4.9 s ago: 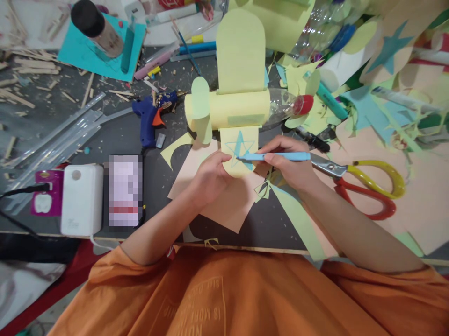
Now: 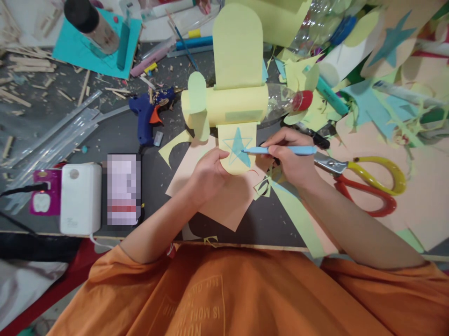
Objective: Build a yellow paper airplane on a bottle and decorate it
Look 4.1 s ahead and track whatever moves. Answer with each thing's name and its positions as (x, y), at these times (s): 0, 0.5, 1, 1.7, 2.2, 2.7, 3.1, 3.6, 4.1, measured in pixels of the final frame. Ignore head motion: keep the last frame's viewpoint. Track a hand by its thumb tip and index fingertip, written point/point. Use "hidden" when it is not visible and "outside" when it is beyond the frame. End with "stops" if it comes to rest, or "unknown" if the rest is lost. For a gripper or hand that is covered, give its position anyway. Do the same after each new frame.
light blue marker: (281, 150) (274, 158) (269, 160) (265, 169) (265, 171) (270, 164) (269, 165) (266, 172) (271, 164)
right hand: (264, 148)/(263, 153) (260, 154)/(255, 151) (250, 158)/(250, 157) (246, 169)/(243, 170) (246, 170)/(244, 173) (251, 162)/(247, 163) (251, 163)/(248, 165) (247, 170)/(245, 172) (253, 161)/(251, 163)

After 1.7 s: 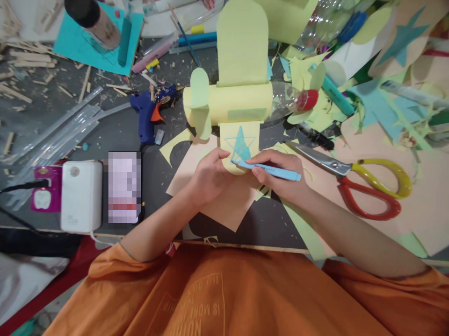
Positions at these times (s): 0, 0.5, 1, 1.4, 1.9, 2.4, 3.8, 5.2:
light blue marker: (267, 170) (268, 171) (272, 164) (272, 166) (269, 172) (274, 165) (275, 163) (287, 155)
right hand: (248, 169)/(245, 170) (248, 171)/(246, 173) (253, 162)/(250, 163) (254, 163)/(250, 165) (249, 170)/(247, 172) (256, 161)/(254, 163) (257, 159)/(255, 162) (262, 147)/(262, 147)

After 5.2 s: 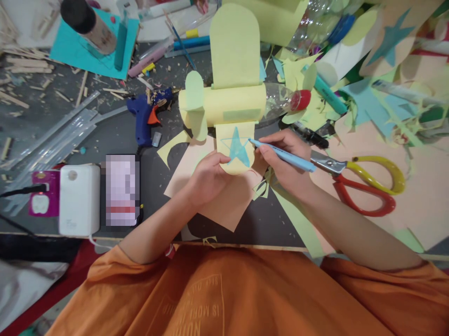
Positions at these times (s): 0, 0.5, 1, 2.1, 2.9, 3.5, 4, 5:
light blue marker: (282, 155) (278, 157) (278, 157) (276, 157) (272, 160) stops
left hand: (232, 157)/(245, 148) (233, 157)/(239, 154) stops
right hand: (258, 147)/(258, 147) (255, 152)/(253, 152) (254, 152)/(252, 152) (253, 151)/(252, 153) (249, 156)/(248, 154) stops

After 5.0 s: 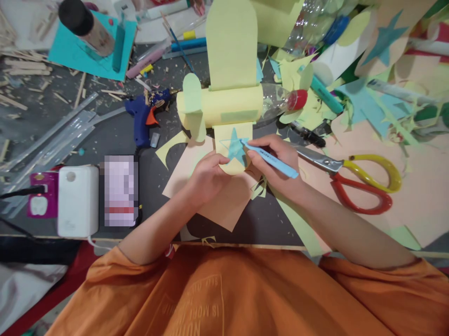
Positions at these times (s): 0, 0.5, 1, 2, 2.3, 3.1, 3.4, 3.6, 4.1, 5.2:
light blue marker: (269, 159) (284, 157) (263, 146) (251, 155) stops
left hand: (231, 158)/(237, 152) (230, 158)/(235, 152) (228, 151)/(237, 140) stops
right hand: (247, 153)/(245, 151) (261, 146)/(260, 146) (256, 149)/(245, 140) (241, 160)/(233, 151) (242, 159)/(234, 151) stops

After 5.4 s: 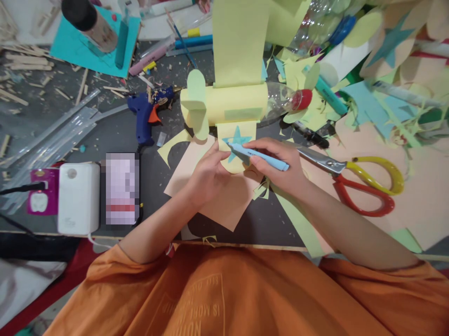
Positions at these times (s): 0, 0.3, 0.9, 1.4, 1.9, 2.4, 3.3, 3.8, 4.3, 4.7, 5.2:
light blue marker: (258, 155) (260, 154) (260, 155) (261, 154) (262, 155) (261, 155) (264, 156) (260, 157) (265, 156) (279, 141) (288, 94)
left hand: (234, 150)/(241, 137) (234, 150)/(240, 138) (234, 150)/(240, 140) (235, 150)/(240, 139) (234, 150)/(240, 139) (234, 150)/(239, 139) (235, 151)/(239, 141) (233, 150)/(238, 139) (235, 151)/(239, 140) (234, 149)/(239, 135) (224, 146)/(230, 136)
right hand: (249, 157)/(241, 152) (250, 156)/(242, 152) (250, 158)/(242, 152) (251, 157)/(243, 152) (252, 155)/(244, 152) (253, 155)/(245, 152) (253, 156)/(247, 156) (251, 158)/(245, 155) (257, 155)/(247, 151) (268, 147)/(252, 136) (265, 126)/(269, 100)

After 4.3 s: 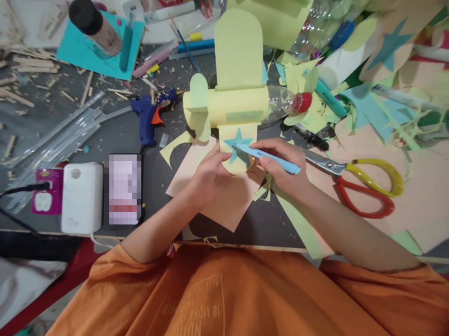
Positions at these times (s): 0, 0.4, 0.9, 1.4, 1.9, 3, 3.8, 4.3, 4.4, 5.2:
light blue marker: (266, 158) (279, 143) (289, 97) (307, 109) (348, 93) (300, 124) (290, 128) (292, 126) (295, 125) (301, 120)
yellow paper and bottle airplane: (239, 106) (236, 104) (232, 108) (245, 124) (245, 128) stops
left hand: (236, 152)/(240, 142) (236, 151)/(240, 137) (225, 148)/(231, 138) (211, 144)/(188, 112) (220, 153)/(194, 117) (218, 151)/(200, 116) (215, 151)/(200, 115) (216, 151)/(199, 117) stops
right hand: (258, 157)/(248, 153) (268, 149)/(253, 138) (266, 128)/(270, 103) (287, 136)/(283, 118) (306, 116)/(319, 104) (253, 117)/(261, 131) (248, 121)/(261, 139) (250, 125)/(263, 141) (251, 122)/(266, 140) (251, 117)/(263, 130)

